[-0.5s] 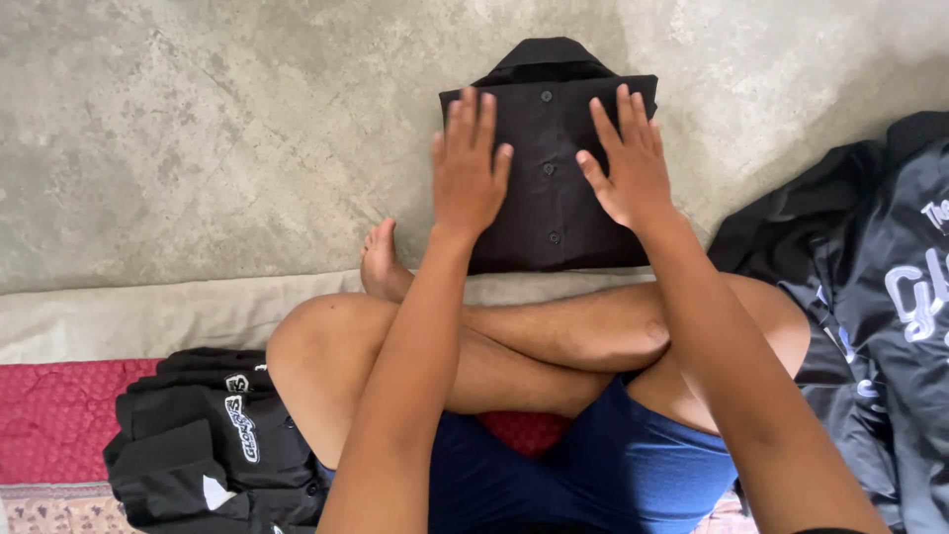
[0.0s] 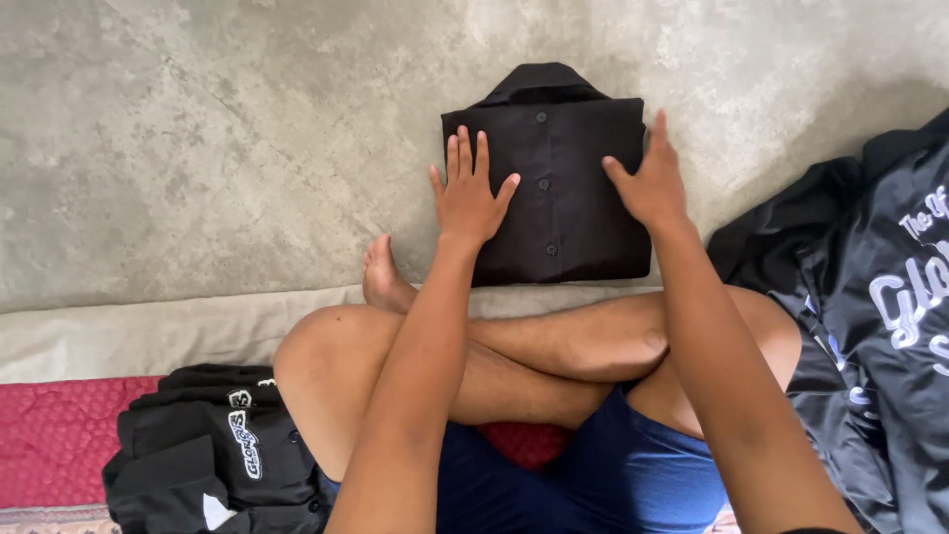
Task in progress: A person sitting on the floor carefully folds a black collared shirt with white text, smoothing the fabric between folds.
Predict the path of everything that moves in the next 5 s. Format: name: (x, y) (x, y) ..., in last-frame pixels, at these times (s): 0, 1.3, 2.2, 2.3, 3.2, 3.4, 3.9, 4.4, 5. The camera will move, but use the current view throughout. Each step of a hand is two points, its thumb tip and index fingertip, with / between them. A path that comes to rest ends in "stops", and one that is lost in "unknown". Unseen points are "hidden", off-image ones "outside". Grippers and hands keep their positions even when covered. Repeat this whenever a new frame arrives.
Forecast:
black collared shirt with white patches: (546, 181) (545, 188) (545, 190) (545, 192) (545, 190) (540, 208) (547, 205) (548, 206) (233, 328)
left hand: (517, 178)/(482, 138) (464, 185)/(447, 176) (439, 131)/(445, 134) (440, 127)/(445, 133) (469, 196)/(439, 198) (475, 206)/(448, 209) (473, 215)/(463, 222) (483, 219)/(462, 209) (147, 471)/(129, 439)
right hand: (606, 163)/(658, 117) (612, 200)/(641, 167) (648, 137)/(645, 144) (655, 132)/(648, 152) (615, 200)/(633, 183) (607, 207)/(623, 198) (622, 207)/(632, 203) (616, 218)/(625, 190) (328, 302)/(284, 263)

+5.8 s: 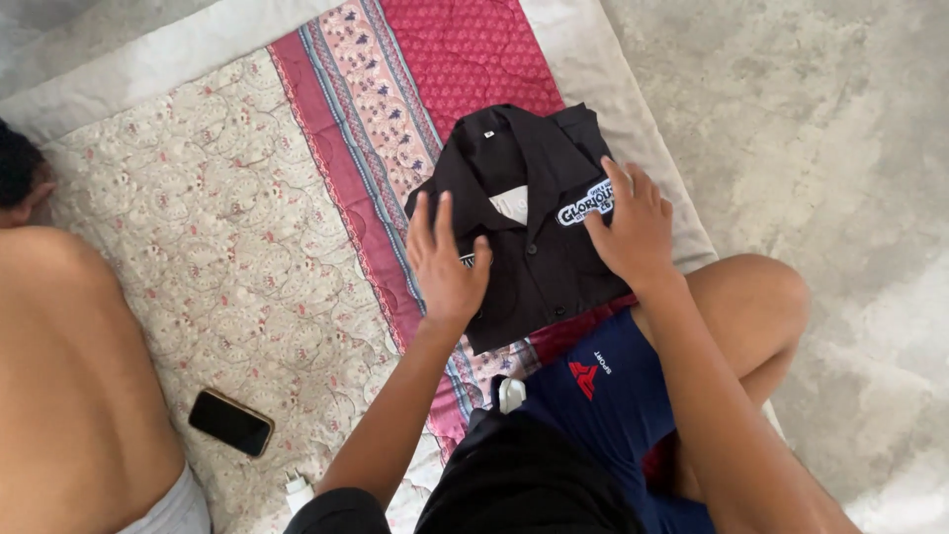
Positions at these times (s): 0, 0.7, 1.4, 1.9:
left hand: (480, 243)/(443, 195) (509, 235)/(479, 191) stops
right hand: (590, 213)/(606, 162) (560, 207)/(589, 164) (569, 203)/(593, 167) (534, 207)/(557, 161)

